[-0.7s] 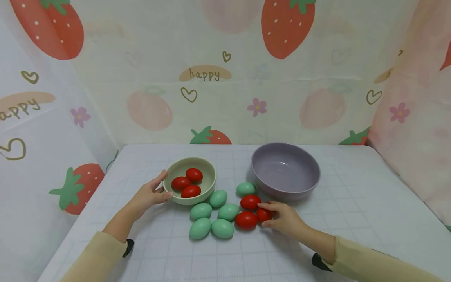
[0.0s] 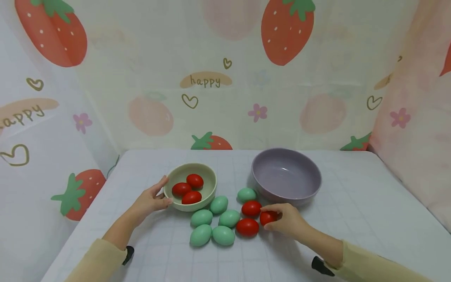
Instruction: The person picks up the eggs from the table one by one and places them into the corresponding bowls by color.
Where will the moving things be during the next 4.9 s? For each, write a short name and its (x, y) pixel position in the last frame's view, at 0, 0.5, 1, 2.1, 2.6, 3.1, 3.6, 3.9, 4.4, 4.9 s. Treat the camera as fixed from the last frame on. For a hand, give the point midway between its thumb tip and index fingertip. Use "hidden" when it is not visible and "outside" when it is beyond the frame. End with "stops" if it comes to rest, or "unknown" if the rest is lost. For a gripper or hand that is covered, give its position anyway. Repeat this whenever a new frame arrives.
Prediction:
red egg: (268, 219) (261, 207) (242, 193) (212, 180) (207, 176) (193, 176) (181, 177) (178, 182) (180, 185) (182, 185)
right hand: (258, 214) (251, 202) (235, 190) (207, 177) (201, 176) (187, 173) (176, 173) (175, 178) (179, 177) (195, 176)

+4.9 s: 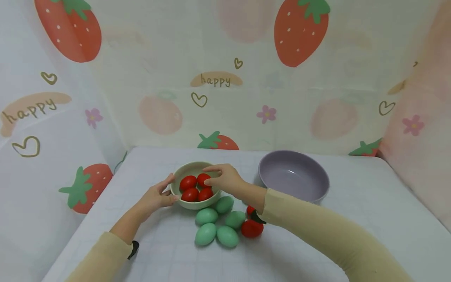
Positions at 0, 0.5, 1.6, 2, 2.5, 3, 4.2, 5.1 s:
red egg: (252, 211) (252, 211) (257, 210) (257, 210) (256, 210) (256, 209) (244, 194) (219, 185)
right hand: (203, 175) (227, 183) (252, 204) (251, 205) (250, 205) (249, 205) (238, 189) (214, 180)

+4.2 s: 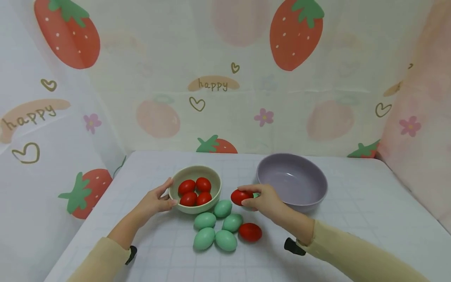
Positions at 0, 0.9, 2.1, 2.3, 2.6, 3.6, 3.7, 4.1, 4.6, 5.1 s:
red egg: (242, 197) (217, 189) (196, 184) stops
right hand: (236, 192) (212, 183) (193, 178) (193, 180) (193, 181) (226, 181) (229, 183) (238, 193) (243, 205) (245, 222)

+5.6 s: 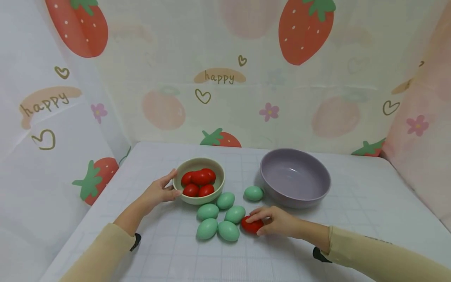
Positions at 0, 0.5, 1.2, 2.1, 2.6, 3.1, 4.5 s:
red egg: (252, 224) (252, 224) (246, 213) (224, 189) (214, 184) (204, 186) (195, 190)
right hand: (247, 221) (247, 221) (242, 209) (220, 184) (211, 179) (202, 181) (271, 164)

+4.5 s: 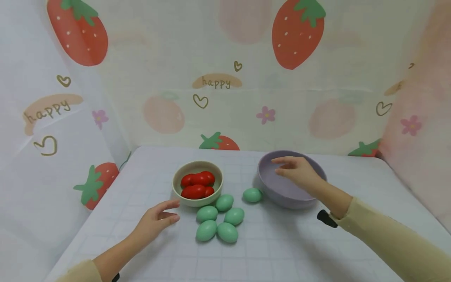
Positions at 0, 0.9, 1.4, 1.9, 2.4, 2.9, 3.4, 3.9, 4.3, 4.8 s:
mint green egg: (206, 231) (206, 231) (208, 230) (211, 230) (215, 227) (217, 222) (222, 212) (245, 188) (261, 178) (278, 169)
left hand: (181, 204) (207, 226) (210, 226) (213, 228) (216, 226) (218, 221) (222, 209) (244, 186) (259, 175) (275, 166)
right hand: (268, 166) (316, 168) stops

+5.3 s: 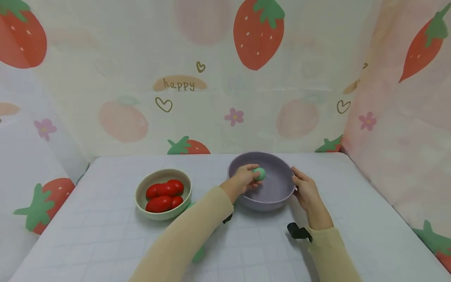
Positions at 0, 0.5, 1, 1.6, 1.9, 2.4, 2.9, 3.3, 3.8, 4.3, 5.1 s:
mint green egg: (259, 174) (260, 182) stops
mint green egg: (224, 201) (224, 201) (224, 201) (224, 201) (224, 201) (224, 201) (224, 202) (225, 201) (223, 200) (219, 187) (226, 174)
left hand: (255, 168) (258, 177) (258, 178) (253, 171) (244, 167) (225, 195) (223, 198) (223, 195) (224, 194) (218, 181) (225, 170)

